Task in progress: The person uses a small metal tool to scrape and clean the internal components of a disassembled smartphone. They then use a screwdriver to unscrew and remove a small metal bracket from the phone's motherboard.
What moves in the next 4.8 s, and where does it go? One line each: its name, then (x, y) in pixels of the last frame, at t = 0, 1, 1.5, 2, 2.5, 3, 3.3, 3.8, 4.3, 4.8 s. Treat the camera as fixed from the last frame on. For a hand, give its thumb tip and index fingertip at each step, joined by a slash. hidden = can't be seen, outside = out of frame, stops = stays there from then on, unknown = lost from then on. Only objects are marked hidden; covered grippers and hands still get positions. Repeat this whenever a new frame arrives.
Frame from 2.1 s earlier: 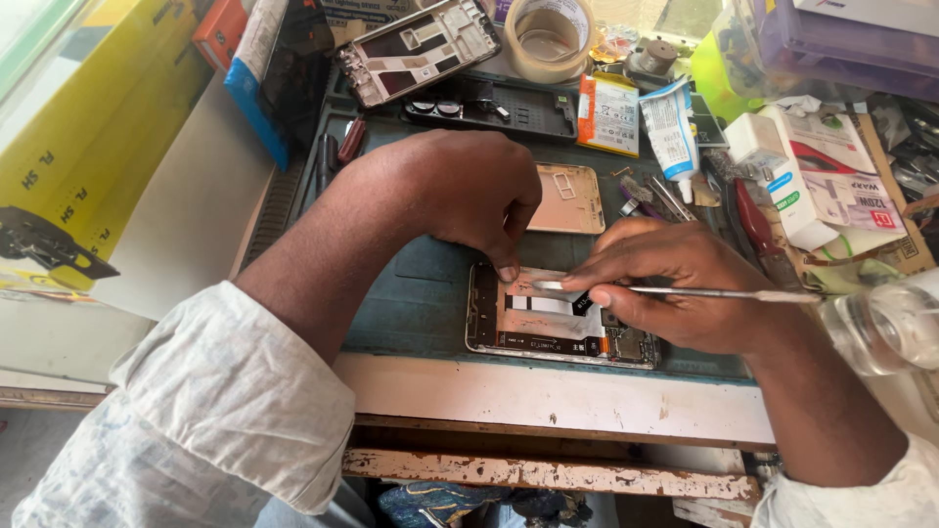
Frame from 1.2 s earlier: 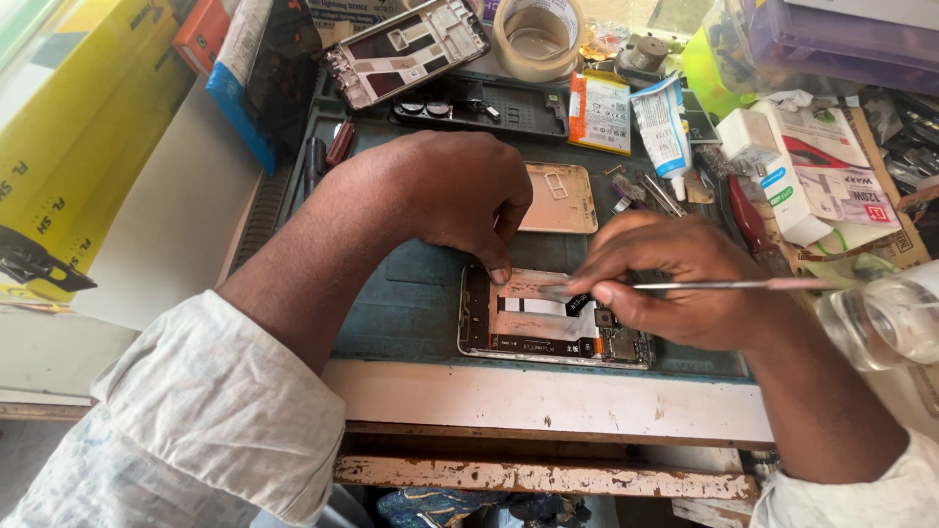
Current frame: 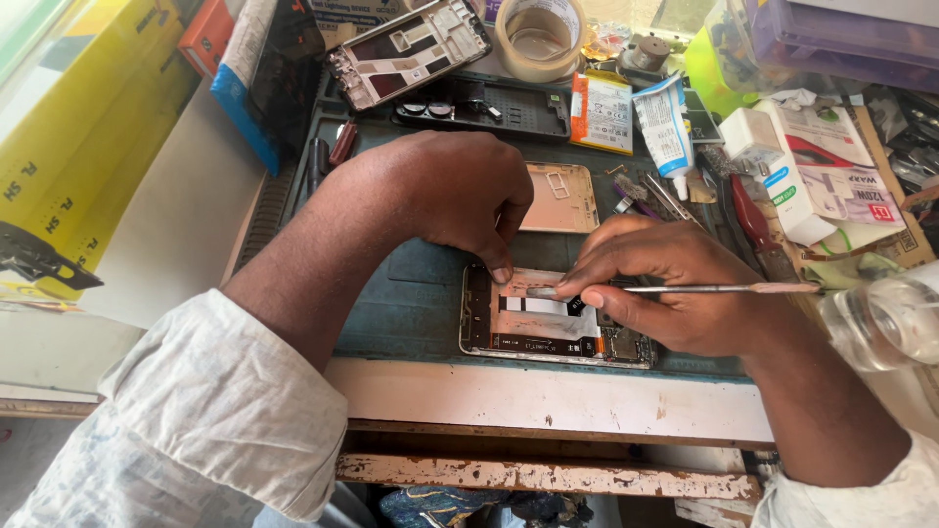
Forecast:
thin metal spatula tool: (673, 289) (653, 290) (654, 290) (669, 287) (667, 284) (694, 273) (680, 277) (696, 275) stops
right hand: (586, 303)/(565, 294) (577, 304)/(556, 288) (575, 302)/(552, 286) (579, 302)/(557, 291) (588, 302)/(568, 287) (598, 294)/(580, 286) (594, 295)/(574, 286) (597, 291)/(585, 289) (597, 294)/(582, 292) (603, 294)/(593, 290)

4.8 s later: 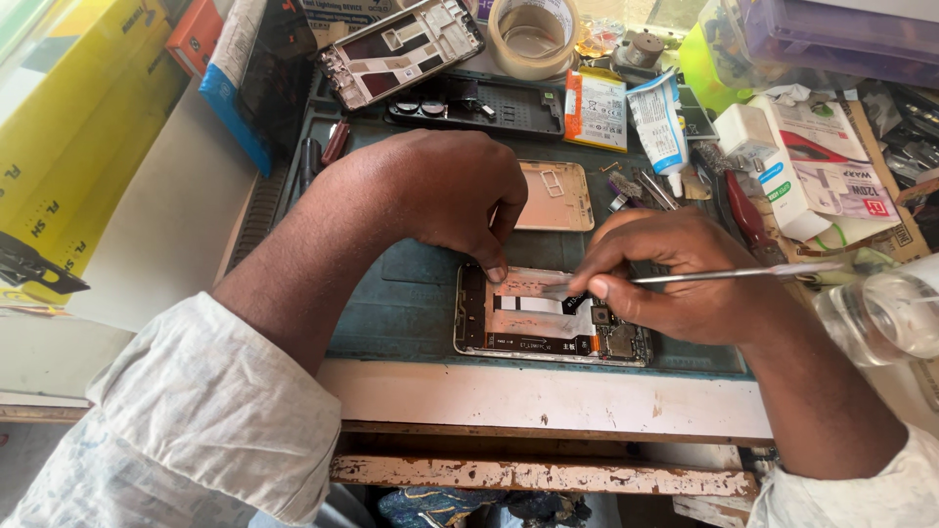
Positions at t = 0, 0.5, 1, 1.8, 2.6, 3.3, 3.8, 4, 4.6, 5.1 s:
thin metal spatula tool: (693, 276) (737, 259) (722, 271) (681, 279) (726, 245) (690, 276) (705, 271) (711, 273) (698, 272) (677, 283)
left hand: (492, 281)/(485, 239) (538, 290)/(502, 252) (518, 274)/(516, 262) (508, 276)/(512, 270) (532, 288)/(511, 260) (509, 275)/(508, 261) (506, 271)/(505, 259) (506, 272)/(504, 259) (505, 266)/(504, 257) (506, 274)/(507, 256)
right hand: (599, 293)/(589, 289) (632, 259)/(623, 259) (624, 286)/(611, 284) (587, 294)/(573, 291) (629, 245)/(615, 251) (605, 295)/(589, 291) (608, 292)/(594, 295) (608, 292)/(595, 295) (602, 290)/(584, 291) (586, 300)/(566, 296)

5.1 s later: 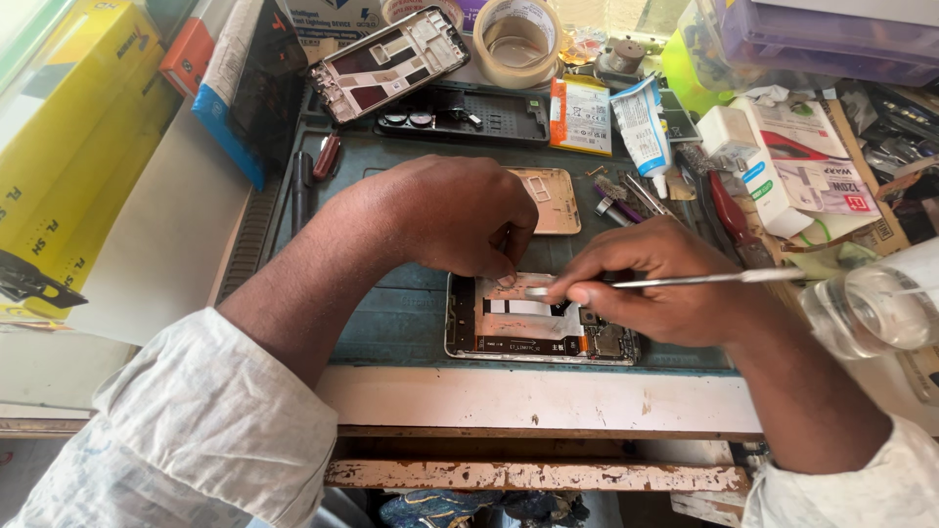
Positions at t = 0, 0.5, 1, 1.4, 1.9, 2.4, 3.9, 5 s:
thin metal spatula tool: (665, 282) (656, 282) (675, 280) (691, 273) (648, 280) (661, 278) (710, 260) (678, 264)
left hand: (498, 277)/(499, 259) (499, 280)/(499, 259) (504, 273)/(499, 262) (483, 170)/(492, 171) (472, 270)/(465, 234) (467, 275)/(466, 241) (491, 275)/(494, 243) (507, 272)/(502, 256)
right hand: (576, 301)/(557, 297) (569, 297)/(551, 296) (579, 296)/(563, 295) (605, 294)/(583, 286) (583, 298)/(580, 287) (589, 297)/(587, 288) (610, 275)/(613, 268) (604, 278)/(583, 257)

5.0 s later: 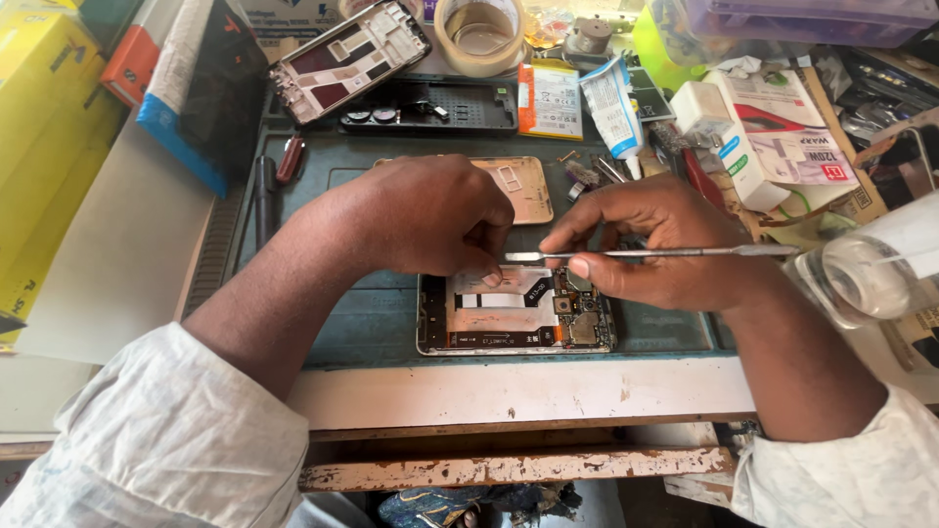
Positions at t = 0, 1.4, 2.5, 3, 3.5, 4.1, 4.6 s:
thin metal spatula tool: (651, 252) (681, 260) (644, 270) (638, 283) (614, 282) stops
left hand: (484, 272)/(477, 255) (477, 274)/(473, 261) (461, 274)/(453, 256) (458, 259)/(456, 255) (455, 267)/(455, 265) stops
right hand: (580, 271)/(558, 252) (586, 285)/(584, 281) (570, 295)/(558, 283) (553, 301)/(550, 293) (543, 302)/(533, 288) (534, 303)/(525, 293) (530, 303)/(522, 291)

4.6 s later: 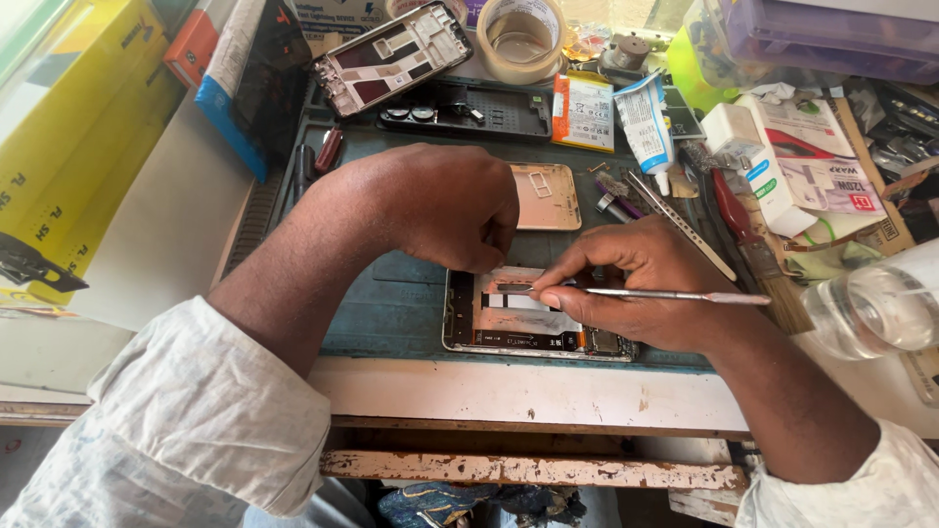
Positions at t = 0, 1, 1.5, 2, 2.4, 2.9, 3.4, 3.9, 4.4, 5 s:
thin metal spatula tool: (634, 292) (639, 301) (636, 300) (621, 295) (634, 295) (641, 291) (656, 292) (655, 295) (648, 298) (664, 298)
right hand: (555, 304)/(547, 292) (552, 302)/(552, 297) (550, 300)/(551, 293) (542, 302)/(536, 292) (551, 300)/(553, 298) (549, 297)/(557, 294) (555, 298)/(568, 297) (554, 299)/(571, 298) (553, 298)/(564, 296) (561, 307)/(579, 299)

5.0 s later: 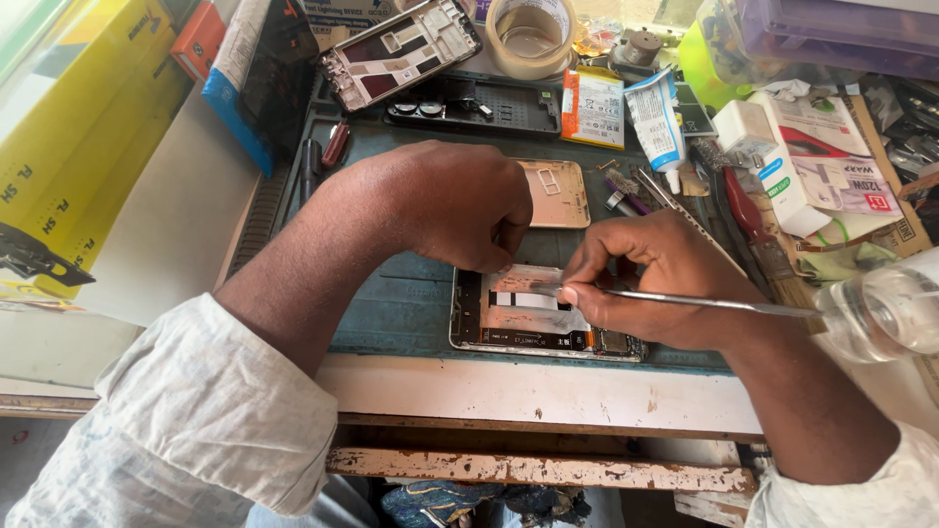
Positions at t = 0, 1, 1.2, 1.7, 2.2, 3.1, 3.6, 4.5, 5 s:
thin metal spatula tool: (675, 298) (665, 298) (687, 300) (696, 308) (699, 307) (699, 273) (705, 259) (685, 269) (678, 274)
left hand: (492, 267)/(488, 259) (490, 265)/(490, 260) (490, 267)/(490, 257) (490, 265)/(487, 259) (487, 264)/(484, 259) (510, 288)/(489, 261) (506, 270)/(498, 253) (505, 272)/(505, 251) (501, 268)/(495, 254)
right hand: (570, 305)/(588, 298) (571, 293)/(584, 291) (575, 301)/(597, 296) (579, 305)/(601, 301) (584, 305)/(607, 299) (612, 269)/(615, 259) (610, 256)/(601, 235) (596, 278)/(584, 261) (593, 291)/(580, 275)

